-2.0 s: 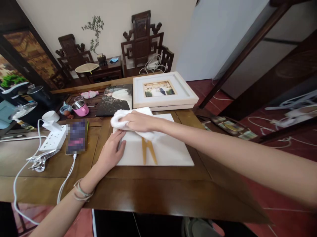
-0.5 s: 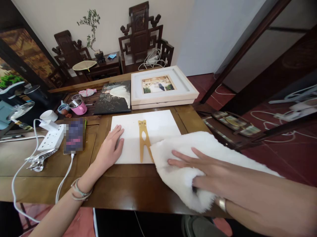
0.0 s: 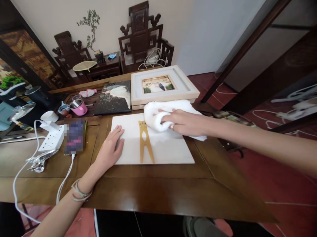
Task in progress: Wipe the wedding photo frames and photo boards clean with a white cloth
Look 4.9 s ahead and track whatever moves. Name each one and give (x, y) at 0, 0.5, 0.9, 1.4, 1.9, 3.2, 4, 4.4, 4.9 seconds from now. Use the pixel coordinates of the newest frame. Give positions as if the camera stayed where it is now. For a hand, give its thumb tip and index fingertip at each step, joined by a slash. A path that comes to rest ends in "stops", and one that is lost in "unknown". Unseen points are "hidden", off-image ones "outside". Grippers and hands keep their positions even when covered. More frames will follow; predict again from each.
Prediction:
white fluffy cloth: (171, 117) (190, 160) (163, 123) (166, 150) (155, 134) (154, 143) (154, 141) (134, 121) (168, 116)
left hand: (124, 140)/(126, 131) (124, 140)/(126, 131) (124, 140)/(126, 130) (124, 140)/(126, 130) (124, 140)/(125, 130) (122, 139)/(125, 130) (120, 137)/(123, 125) (120, 139)/(129, 130) (120, 140)/(127, 131)
right hand: (174, 128)/(163, 129) (216, 181)/(200, 188) (157, 130)/(147, 130) (166, 175)/(148, 170) (149, 153)/(137, 147) (149, 162)/(137, 160) (158, 161)/(146, 167) (124, 123)/(120, 128) (161, 113)/(153, 119)

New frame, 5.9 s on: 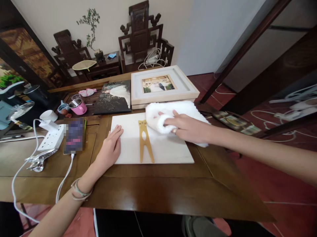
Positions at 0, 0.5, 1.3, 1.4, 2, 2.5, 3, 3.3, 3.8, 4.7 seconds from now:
white fluffy cloth: (174, 120) (185, 145) (196, 164) (187, 150) (166, 138) (156, 131) (155, 157) (152, 137) (152, 148) (142, 162)
right hand: (175, 131)/(162, 133) (205, 166)/(184, 168) (223, 186)/(204, 192) (205, 165)/(190, 170) (162, 164)/(148, 158) (153, 147)/(142, 148) (152, 193)/(139, 182) (150, 154)/(139, 153) (143, 178)/(136, 168) (137, 192)/(130, 185)

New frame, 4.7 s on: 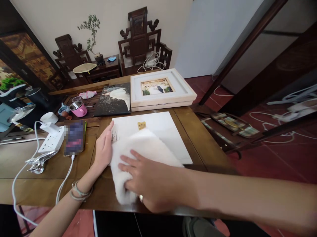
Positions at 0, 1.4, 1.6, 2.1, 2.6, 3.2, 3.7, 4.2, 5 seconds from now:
white fluffy cloth: (141, 163) (178, 139) (185, 153) (172, 126) (181, 144) (193, 171) (166, 117) (179, 160) (160, 161)
left hand: (110, 131)/(114, 122) (124, 141)/(127, 132) stops
right hand: (137, 193)/(130, 186) (188, 157)/(174, 161) (204, 172)/(185, 176) (173, 144)/(156, 142) unknown

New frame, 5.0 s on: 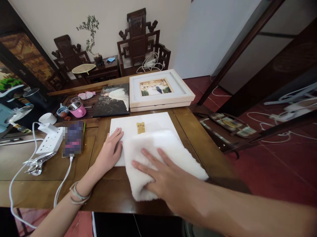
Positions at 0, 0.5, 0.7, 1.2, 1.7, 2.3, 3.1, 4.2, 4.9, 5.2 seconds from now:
white fluffy cloth: (159, 162) (148, 130) (154, 156) (146, 126) (151, 159) (123, 123) (180, 150) (174, 122) (173, 134) (168, 126)
left hand: (121, 142)/(126, 133) (121, 142)/(126, 133) (120, 143)/(126, 133) (118, 138)/(121, 128) (114, 135)/(118, 126) (122, 142)/(127, 134) stops
right hand: (163, 193)/(144, 187) (142, 151)/(129, 146) (147, 187)/(133, 179) (139, 143)/(128, 138) (142, 187)/(133, 181) (118, 129)/(113, 135) (202, 164)/(180, 168) (182, 139)/(163, 141) (182, 154)/(161, 154) (177, 142)/(159, 144)

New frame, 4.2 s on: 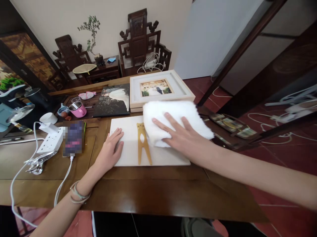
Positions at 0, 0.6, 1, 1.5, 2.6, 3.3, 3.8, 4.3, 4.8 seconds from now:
white fluffy cloth: (173, 122) (173, 134) (168, 127) (175, 142) (162, 126) (149, 128) (153, 160) (146, 127) (150, 152)
left hand: (123, 142)/(126, 133) (123, 142)/(126, 133) (123, 142)/(125, 133) (123, 142)/(126, 133) (123, 142)/(125, 133) (121, 142)/(126, 132) (120, 142)/(126, 131) (117, 137)/(120, 125) (116, 136)/(120, 126)
right hand: (181, 139)/(163, 141) (182, 155)/(161, 154) (177, 142)/(159, 144) (190, 162)/(167, 164) (158, 140)/(142, 135) (147, 145)/(131, 142) (145, 189)/(135, 180) (137, 142)/(129, 138) (150, 173)/(140, 179)

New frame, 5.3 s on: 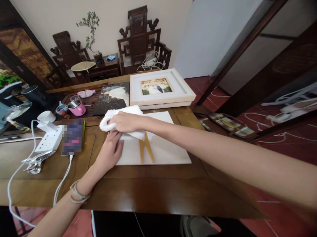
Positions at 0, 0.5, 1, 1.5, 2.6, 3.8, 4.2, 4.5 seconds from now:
white fluffy cloth: (124, 120) (175, 120) (182, 114) (184, 150) (189, 154) (170, 127) (164, 165) (155, 139)
right hand: (118, 127)/(116, 135) (178, 128)/(161, 131) (188, 133)/(169, 132) (182, 178)/(168, 175) (194, 180)/(188, 186) (157, 130)/(151, 134) (152, 196)/(145, 190) (144, 159)/(137, 158)

